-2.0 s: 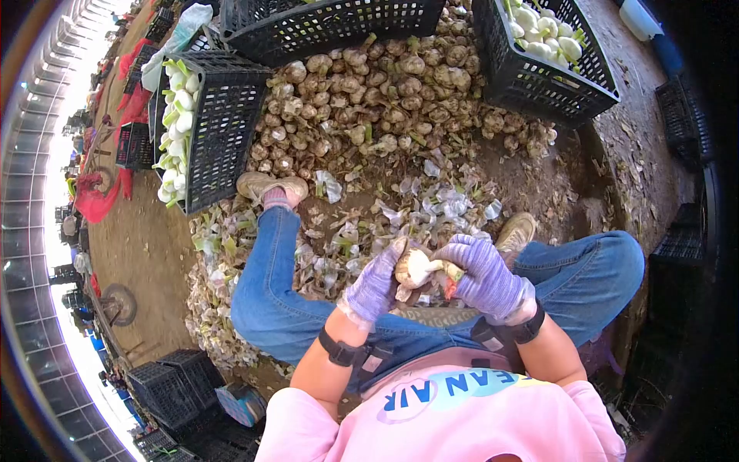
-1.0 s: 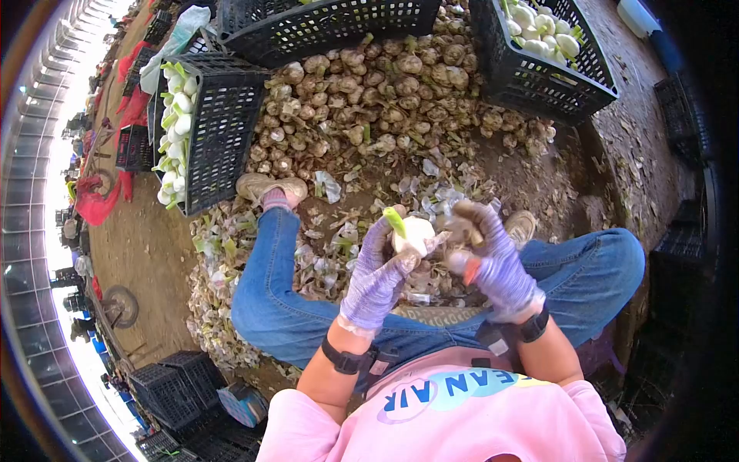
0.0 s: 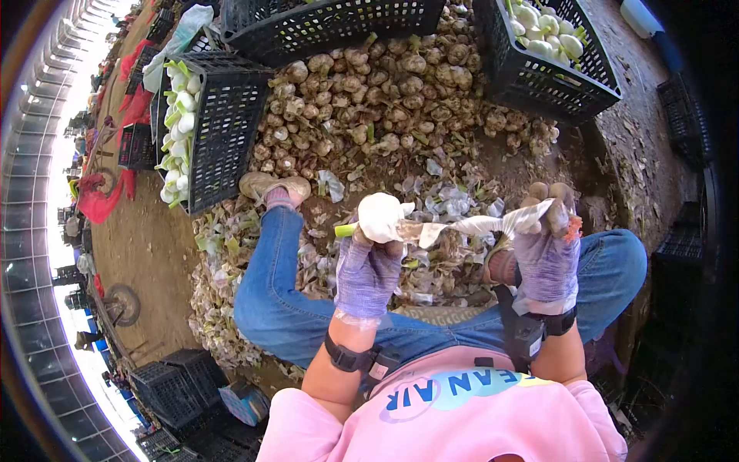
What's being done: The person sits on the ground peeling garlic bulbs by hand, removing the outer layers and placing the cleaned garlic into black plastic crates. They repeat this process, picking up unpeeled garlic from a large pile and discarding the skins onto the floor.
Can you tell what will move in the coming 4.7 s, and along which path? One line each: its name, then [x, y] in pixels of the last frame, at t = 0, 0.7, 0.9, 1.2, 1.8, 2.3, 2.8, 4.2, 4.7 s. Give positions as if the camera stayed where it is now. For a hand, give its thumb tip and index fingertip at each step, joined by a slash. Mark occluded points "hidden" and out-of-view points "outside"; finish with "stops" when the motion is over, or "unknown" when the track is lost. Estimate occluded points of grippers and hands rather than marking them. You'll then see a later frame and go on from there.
garlic bulb with green stem: [380, 217] [408, 239] [418, 244] [428, 179] hidden hidden hidden hidden hidden
garlic bulb with thin stem: hidden hidden hidden hidden hidden [398, 164] [430, 260] [423, 227] [424, 230]
left hand: [361, 228]/[372, 203] [388, 244]/[396, 211] [399, 240]/[406, 217] [405, 167]/[410, 151] [366, 135]/[362, 118] [420, 171]/[394, 149] [441, 277]/[431, 235] [393, 220]/[419, 202] [396, 215]/[420, 208]
right hand: [575, 210]/[556, 187] [464, 233]/[461, 210] [449, 237]/[445, 224] [460, 226]/[457, 214] [451, 227]/[453, 209] [457, 207]/[452, 194] [449, 242]/[443, 228] [522, 220]/[480, 213] [445, 248]/[450, 209]

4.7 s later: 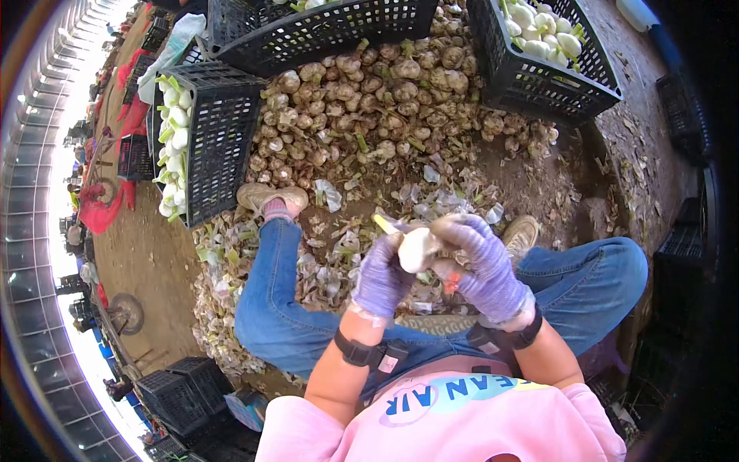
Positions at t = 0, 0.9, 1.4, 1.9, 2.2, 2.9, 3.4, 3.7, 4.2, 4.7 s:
garlic bulb with thin stem: [417, 249] [365, 159] [417, 263] [411, 308] [408, 317] [403, 288] [385, 292] [383, 286] [394, 282] [400, 285]
garlic bulb with long green stem: hidden hidden [434, 224] [431, 274] [418, 275] [427, 252] [413, 258] [393, 246] [404, 239] [425, 256]
left hand: [390, 233]/[414, 225] [371, 145]/[366, 142] [443, 248]/[425, 201] [430, 293]/[422, 250] [416, 295]/[422, 251] [417, 261]/[408, 231] [391, 272]/[387, 244] [365, 253]/[380, 232] [372, 243]/[396, 234] [396, 247]/[395, 233]
right hand: [438, 268]/[443, 229] [448, 227]/[445, 209] [453, 232]/[448, 216] [451, 261]/[443, 242] [452, 275]/[443, 259] [481, 241]/[459, 225] [495, 215]/[487, 193] [446, 280]/[457, 224] [492, 219]/[490, 191] [444, 280]/[445, 266]

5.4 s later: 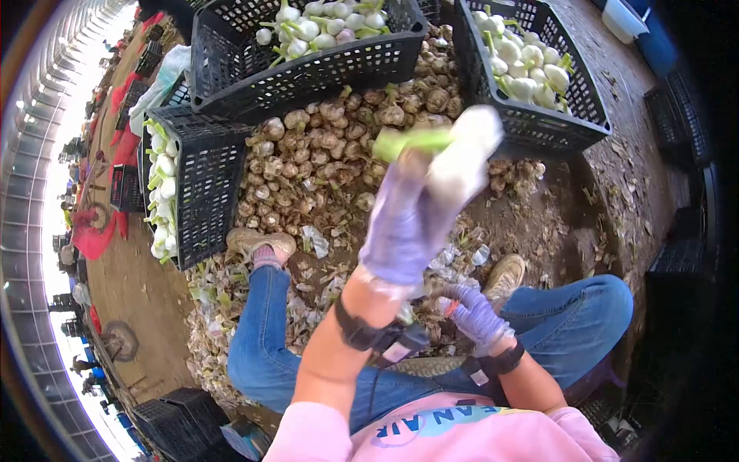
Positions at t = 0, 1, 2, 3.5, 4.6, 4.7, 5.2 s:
garlic bulb with green stem: hidden [400, 247] [398, 337] [351, 290] [413, 312] [411, 331] [396, 365]
small garlic bulb: hidden hidden hidden hidden [414, 292] [410, 311] [403, 346]
left hand: [407, 157]/[435, 144] [412, 260]/[399, 230] [374, 314]/[410, 311] [337, 268]/[345, 260] [427, 313]/[412, 277] [426, 331]/[409, 297] [416, 373]/[399, 328]
right hand: [440, 303]/[437, 294] [445, 270]/[437, 256] [427, 341]/[419, 327] [427, 329]/[425, 309] [438, 280]/[431, 267] [429, 302]/[422, 287] [423, 343]/[417, 330]

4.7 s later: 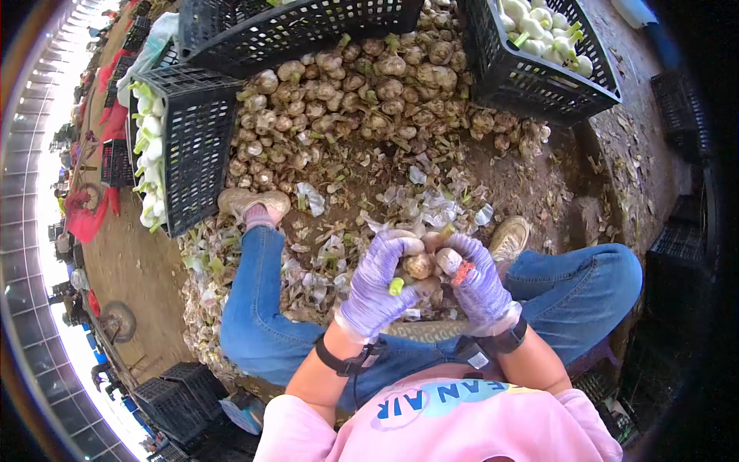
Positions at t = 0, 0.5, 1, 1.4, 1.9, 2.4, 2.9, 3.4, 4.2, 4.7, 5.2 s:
garlic bulb with green stem: [420, 289] [404, 328] [396, 322] [387, 308] [377, 300] [368, 293] [386, 316] [384, 311] [381, 304] [329, 219] hidden
small garlic bulb: [418, 266] [412, 305] [409, 290] [410, 282] [409, 283] [378, 251] [397, 293] [409, 332] [390, 277] [336, 174] hidden
left hand: [436, 289]/[418, 249] [427, 337]/[407, 284] [409, 291]/[403, 259] [413, 291]/[408, 263] [412, 297]/[408, 282] [356, 256]/[369, 242] [376, 292]/[374, 265] [388, 333]/[390, 311] [381, 274]/[383, 255] [307, 178]/[313, 166] [262, 117]/[246, 115]
right hand: [439, 255]/[430, 240] [435, 301]/[427, 287] [445, 292]/[435, 268] [467, 271]/[446, 259] [429, 298]/[427, 271] [453, 313]/[443, 296] [440, 282]/[424, 266] [429, 320]/[421, 299] [429, 315]/[427, 307] [452, 269]/[450, 256] [432, 243]/[434, 235]

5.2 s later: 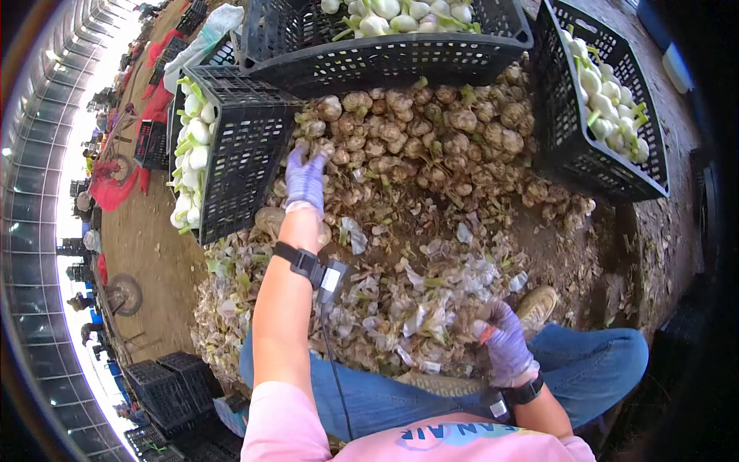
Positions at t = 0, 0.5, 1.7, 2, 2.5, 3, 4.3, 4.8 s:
garlic bulb with short stem: hidden [365, 187] [447, 348] [449, 346] [436, 346] [453, 337] [604, 129] hidden
left hand: [324, 152]/[305, 143] [383, 196]/[359, 173] [418, 336]/[456, 332] [437, 351]/[460, 333] [417, 367]/[421, 335] [426, 355]/[433, 329] [495, 227]/[496, 199] [470, 271]/[465, 243]
right hand: [477, 323]/[479, 314] [469, 316]/[463, 307] [470, 374]/[468, 347] [527, 353]/[481, 334] [571, 328]/[563, 311] [466, 374]/[484, 355] [507, 329]/[503, 314] [501, 309]/[500, 294]

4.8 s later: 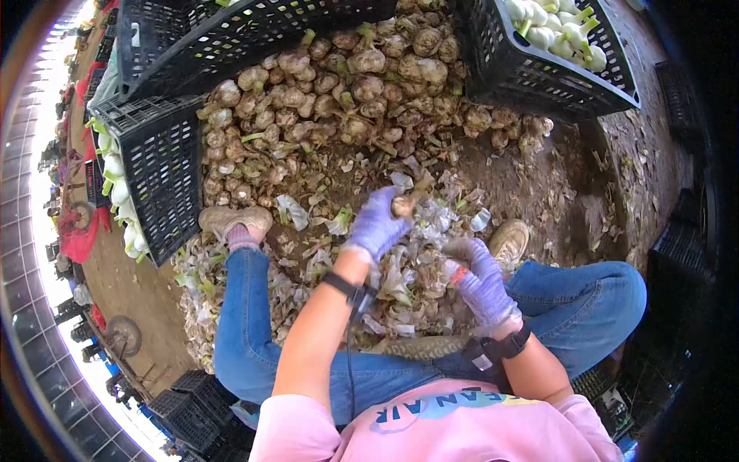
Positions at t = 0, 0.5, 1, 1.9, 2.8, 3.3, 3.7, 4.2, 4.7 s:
garlic bulb with pale stem: [403, 206] [403, 356] [392, 362] [398, 344] [385, 373] [373, 313] [396, 327] [374, 325] outside
left hand: [411, 226]/[400, 195] [418, 362]/[401, 336] [404, 400]/[384, 329] [366, 349]/[389, 312] [375, 346]/[383, 330] [340, 309]/[360, 295] [358, 327]/[375, 308] [341, 320]/[354, 298] [204, 121]/[202, 106]
right hand: [452, 265]/[449, 247] [427, 345]/[418, 322] [428, 374]/[420, 346] [464, 362]/[425, 328] [414, 374]/[401, 363] [436, 356]/[436, 320] [423, 338]/[423, 321] [477, 322]/[480, 308] [417, 295]/[417, 274]

